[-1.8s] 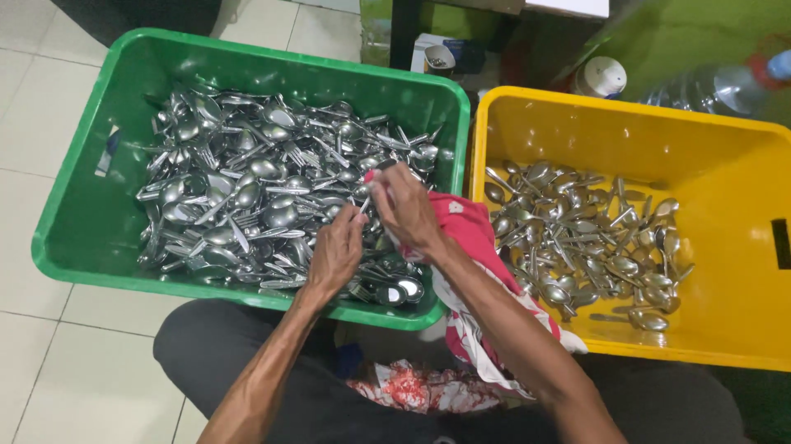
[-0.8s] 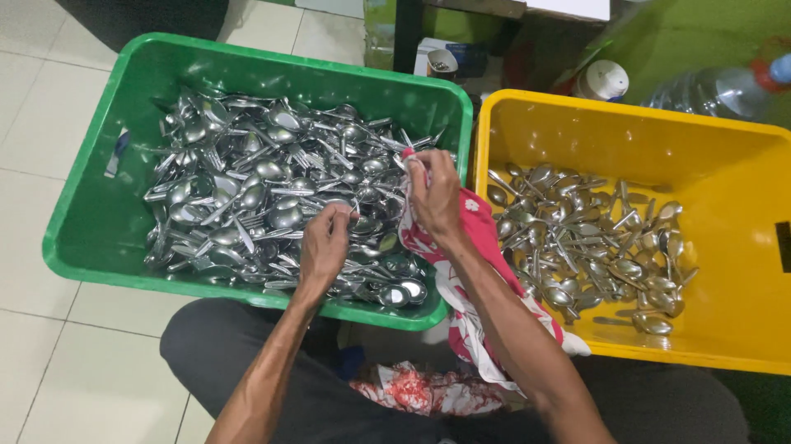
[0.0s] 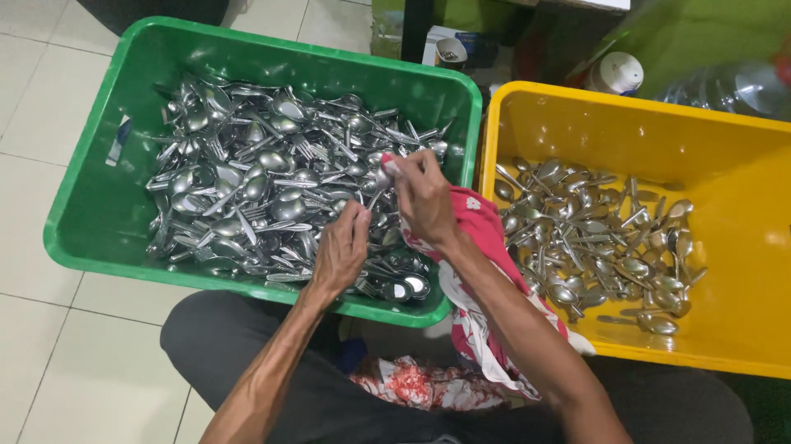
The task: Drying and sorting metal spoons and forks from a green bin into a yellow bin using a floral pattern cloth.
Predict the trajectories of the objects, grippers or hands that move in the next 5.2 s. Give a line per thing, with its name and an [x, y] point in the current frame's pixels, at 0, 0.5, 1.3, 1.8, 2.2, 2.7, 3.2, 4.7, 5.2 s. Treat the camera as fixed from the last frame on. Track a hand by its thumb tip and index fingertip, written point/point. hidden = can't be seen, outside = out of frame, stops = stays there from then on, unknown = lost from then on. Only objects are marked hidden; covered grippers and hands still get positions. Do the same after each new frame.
metal spoon: [373, 200] [381, 202] [395, 203] [356, 174] [379, 173] [390, 172] [395, 172] [329, 197] [344, 182]
left hand: [362, 211]/[367, 223] [374, 219]/[371, 223] [374, 227]/[385, 241] [348, 205]/[357, 213] [373, 202]/[379, 214] [393, 203]/[383, 199] [407, 211]/[396, 219] [324, 181]/[366, 193] [340, 194]/[354, 182]
right hand: [393, 172]/[382, 161] [402, 177]/[391, 172] [422, 170]/[423, 163] [379, 190]/[376, 185] [401, 167]/[394, 166] [404, 176]/[393, 175] [404, 171]/[399, 185] [356, 219]/[363, 248] [398, 206]/[392, 185]

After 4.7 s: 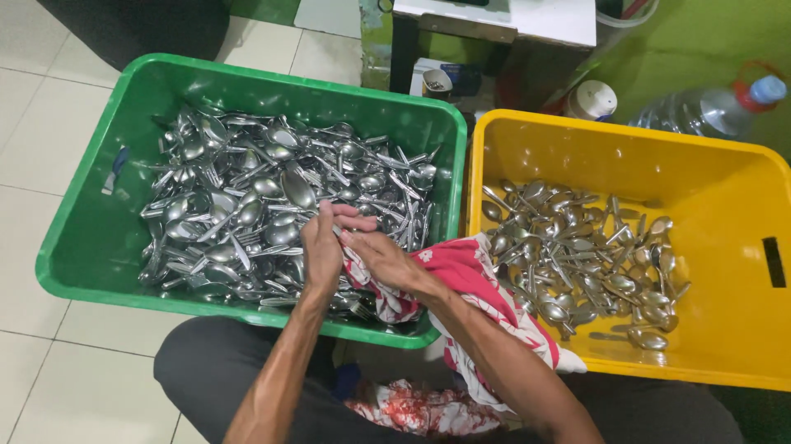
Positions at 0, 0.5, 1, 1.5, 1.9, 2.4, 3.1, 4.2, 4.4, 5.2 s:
red and white floral cloth: [462, 284] [458, 283] [465, 288] [473, 288] [475, 288] [477, 291] [461, 286] [464, 286] [468, 284] [475, 285]
metal spoon: [324, 217] [338, 203] [366, 217] [374, 228] [376, 223] [387, 230] [371, 252] [343, 222] [295, 206] hidden
left hand: [319, 201]/[359, 213] [334, 214]/[348, 203] [358, 225]/[376, 227] [364, 233]/[382, 243] [363, 234]/[380, 242] [380, 243]/[391, 245] [350, 196]/[373, 190] [336, 203]/[338, 193] [288, 183]/[290, 176] [464, 158]/[463, 141]
right hand: [349, 237]/[356, 265] [390, 225]/[384, 205] [386, 205]/[377, 196] [373, 201]/[381, 204] [395, 187]/[399, 191] [396, 185]/[391, 185] [381, 205]/[382, 218] [362, 237]/[369, 251] [362, 253]/[371, 259] [381, 248]/[374, 244]

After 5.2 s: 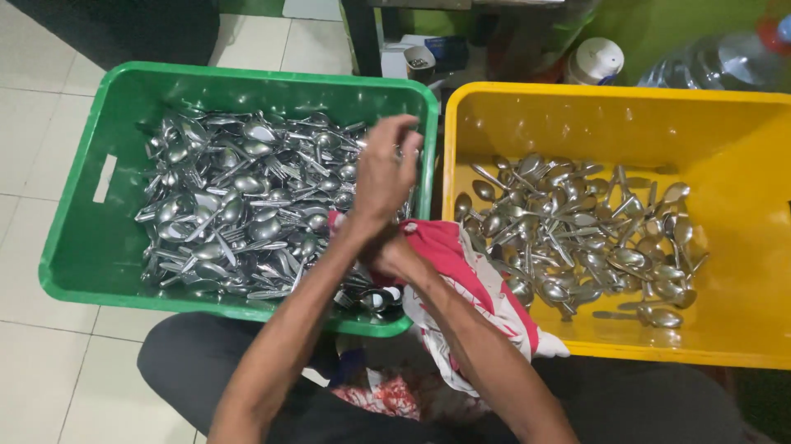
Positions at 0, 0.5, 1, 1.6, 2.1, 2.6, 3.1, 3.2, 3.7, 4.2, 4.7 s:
red and white floral cloth: [451, 271] [433, 272] [453, 243] [444, 244] [433, 273] [433, 279] [429, 274] [426, 273] [432, 278] [435, 275] [428, 280]
metal spoon: hidden hidden hidden hidden [321, 202] [330, 221] [324, 219] [324, 222] [339, 222] [343, 216] [351, 227]
left hand: [419, 141]/[418, 123] [375, 201]/[371, 187] [380, 188]/[384, 186] [382, 196]/[387, 192] [302, 221]/[310, 220] [322, 236]/[332, 239] [300, 235]/[324, 236] [305, 239]/[325, 238] [327, 238]/[338, 249] [337, 241]/[336, 246] [382, 268]/[380, 241]
right hand: [352, 240]/[346, 236] [381, 194]/[376, 175] [498, 133]/[487, 143] [482, 137]/[467, 138] [392, 170]/[389, 158] [353, 186]/[358, 187] [375, 166]/[375, 165] [378, 167]/[376, 158] [353, 189]/[347, 184] [362, 177]/[370, 185] [347, 188]/[348, 199]

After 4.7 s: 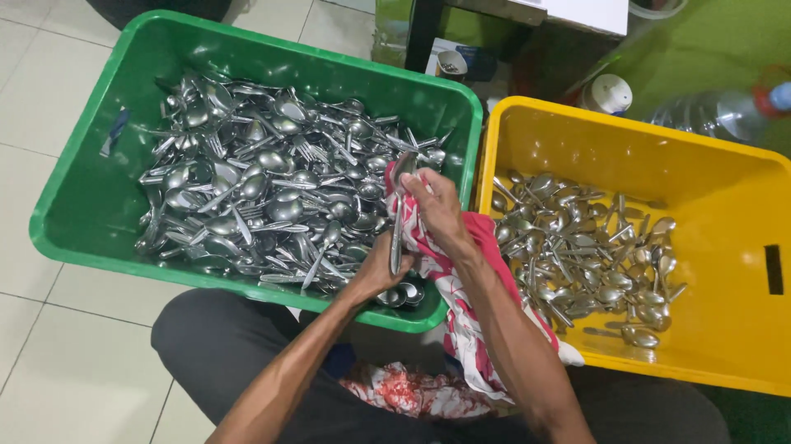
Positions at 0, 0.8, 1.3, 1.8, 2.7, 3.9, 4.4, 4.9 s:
metal spoon: [398, 216] [378, 251] [356, 212] [336, 219] [329, 226] [411, 138] [437, 131] [354, 181]
left hand: [409, 261]/[409, 235] [344, 171]/[372, 171] [332, 167]/[362, 169] [304, 163]/[326, 177] [299, 177]/[318, 186] [403, 219]/[429, 242] [411, 225]/[414, 226] [344, 189]/[364, 189]
right hand: [402, 177]/[399, 188] [374, 200]/[369, 192] [381, 202]/[371, 210] [358, 240]/[365, 257] [367, 253]/[368, 250] [413, 184]/[411, 195] [433, 173]/[422, 188] [405, 199]/[396, 187]

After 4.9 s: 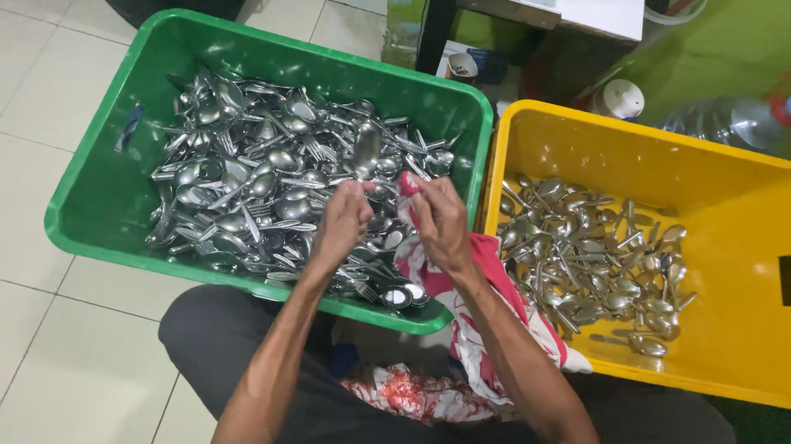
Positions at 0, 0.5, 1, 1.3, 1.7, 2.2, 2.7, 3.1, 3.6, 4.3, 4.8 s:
metal spoon: [362, 179] [389, 205] [394, 208] [401, 211] [386, 206] [383, 200] [380, 243] [370, 221] [326, 212] [347, 222] [389, 259]
left hand: [353, 186]/[372, 187] [375, 218]/[392, 215] [385, 224]/[396, 213] [391, 228]/[400, 209] [385, 221]/[396, 213] [383, 210]/[368, 190] [375, 194]/[388, 195] [354, 183]/[370, 186] [297, 164]/[320, 155] [320, 177]/[335, 173] [375, 193]/[393, 190]
right hand: [413, 197]/[405, 185] [429, 168]/[425, 169] [419, 171]/[412, 165] [417, 180]/[410, 177] [425, 174]/[426, 179] [413, 192]/[404, 198] [379, 228]/[383, 238] [368, 231]/[370, 240] [386, 212]/[379, 217] [360, 243]/[355, 251] [380, 214]/[377, 203]

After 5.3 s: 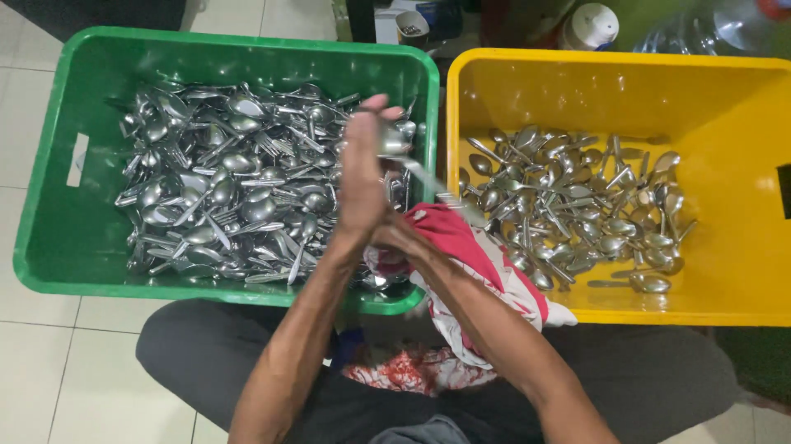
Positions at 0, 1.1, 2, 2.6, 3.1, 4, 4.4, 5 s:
red and white floral cloth: [463, 265] [403, 289] [432, 365] [455, 365] [436, 330] [478, 196] [444, 267] [441, 270]
left hand: [357, 125]/[375, 107] [336, 266]/[361, 236] [264, 367]/[284, 376] [367, 335]/[420, 276] [423, 323]/[454, 286] [511, 334]/[487, 315] [290, 203]/[287, 196] [296, 189]/[295, 181]
right hand: [332, 226]/[338, 182] [449, 196]/[440, 163] [537, 236]/[504, 244] [510, 309]/[500, 336] [467, 339]/[469, 256] [468, 91]/[462, 64] [388, 149]/[385, 141] [403, 145]/[386, 145]

